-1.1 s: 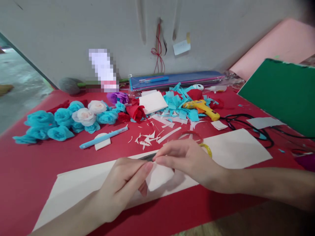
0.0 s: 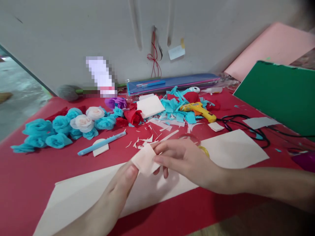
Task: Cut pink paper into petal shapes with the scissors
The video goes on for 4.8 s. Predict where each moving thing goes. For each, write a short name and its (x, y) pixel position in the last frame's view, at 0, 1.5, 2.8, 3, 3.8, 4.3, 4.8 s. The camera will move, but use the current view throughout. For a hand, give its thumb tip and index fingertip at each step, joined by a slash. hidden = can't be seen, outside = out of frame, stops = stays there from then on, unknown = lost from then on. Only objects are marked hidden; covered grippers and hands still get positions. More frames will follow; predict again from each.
folded pale pink paper: (146, 160) (158, 170) (121, 150) (116, 145) (131, 160) (131, 159) (130, 162)
scissors with yellow and red handles: (178, 152) (178, 152) (182, 132) (182, 145) (178, 173) (178, 173) (176, 167)
small pale pink paper offcut: hidden hidden hidden hidden (136, 145) (137, 145) (139, 135)
left hand: (139, 160)/(153, 155) (162, 167)/(164, 203) (125, 151)/(131, 189) (122, 146)/(128, 179) (133, 158)/(144, 186) (134, 157)/(138, 190) (135, 154)/(139, 187)
right hand: (153, 159)/(153, 163) (155, 154)/(159, 161) (185, 149)/(177, 154) (192, 161)/(181, 163) (201, 197)/(173, 190) (178, 180)/(174, 191) (175, 175)/(174, 179)

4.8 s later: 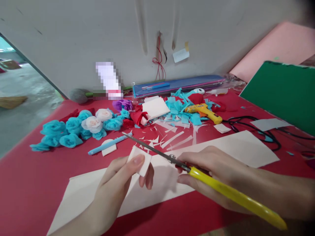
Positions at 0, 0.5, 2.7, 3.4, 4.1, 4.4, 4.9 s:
folded pale pink paper: (139, 161) (138, 164) (142, 177) (155, 184) (162, 174) (162, 169) (158, 167)
scissors with yellow and red handles: (184, 167) (184, 173) (185, 187) (185, 148) (181, 135) (187, 133) (186, 134)
small pale pink paper offcut: (148, 135) (150, 127) stops
left hand: (145, 153)/(148, 185) (142, 155)/(146, 190) (145, 166)/(146, 212) (160, 174)/(157, 221) (173, 178)/(175, 198) (166, 174)/(172, 200) (166, 169)/(163, 206)
right hand: (183, 175)/(182, 179) (184, 187)/(179, 188) (181, 193)/(174, 209) (175, 170)/(170, 172) (170, 165)/(171, 164) (168, 160)/(176, 173) (166, 154)/(171, 169)

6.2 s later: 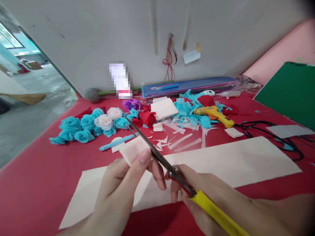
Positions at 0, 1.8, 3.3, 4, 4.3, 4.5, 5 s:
folded pale pink paper: (135, 151) (143, 153) (132, 149) (136, 151) (127, 147) (129, 148) (134, 153)
scissors with yellow and red handles: (185, 184) (185, 167) (180, 184) (182, 191) (182, 185) (182, 190) (182, 187)
left hand: (147, 153)/(158, 181) (153, 157)/(162, 191) (143, 150)/(154, 183) (149, 151)/(160, 188) (142, 143)/(157, 183) (143, 143)/(155, 178) (147, 150)/(156, 193)
right hand: (173, 211)/(163, 181) (171, 175)/(173, 195) (174, 199)/(168, 184) (167, 214)/(164, 193) (163, 208)/(162, 185) (162, 207)/(161, 186) (164, 211)/(163, 189)

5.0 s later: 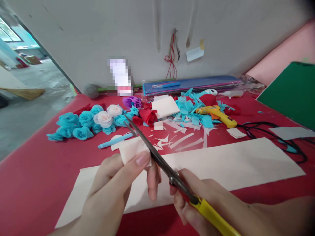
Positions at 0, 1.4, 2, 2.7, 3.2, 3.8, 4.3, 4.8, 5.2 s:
folded pale pink paper: (134, 152) (130, 156) (169, 182) (175, 170) (172, 194) (178, 183) (170, 169) (173, 179) (152, 161)
scissors with yellow and red handles: (183, 188) (204, 162) (192, 139) (198, 134) (202, 130) (206, 125) (202, 133) (207, 139) (200, 126)
left hand: (149, 149)/(159, 196) (145, 154)/(133, 200) (178, 184)/(184, 235) (172, 176)/(180, 201) (167, 188)/(177, 235) (178, 180)/(180, 197) (163, 177)/(165, 171) (179, 181)/(181, 204) (156, 159)/(154, 188)
right hand: (165, 213)/(163, 190) (188, 174)/(192, 185) (175, 171)/(175, 169) (185, 170)/(197, 177) unknown

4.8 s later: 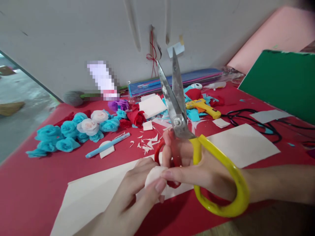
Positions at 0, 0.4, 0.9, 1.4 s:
folded pale pink paper: (156, 178) (133, 164) (110, 156) (114, 156)
scissors with yellow and red handles: (184, 134) (177, 123) (168, 184) (169, 182)
left hand: (163, 179)/(166, 201) (137, 162)/(137, 191) (115, 152)/(127, 176) (120, 154)/(133, 176)
right hand: (158, 172)/(170, 174) (165, 137)/(166, 154) (167, 206)/(156, 186) (161, 197)/(158, 185)

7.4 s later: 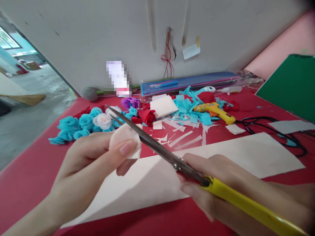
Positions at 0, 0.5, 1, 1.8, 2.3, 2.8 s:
folded pale pink paper: hidden (128, 141) (131, 147) (136, 157) stops
scissors with yellow and red handles: hidden (192, 172) (187, 174) (187, 172) (187, 142) (185, 151)

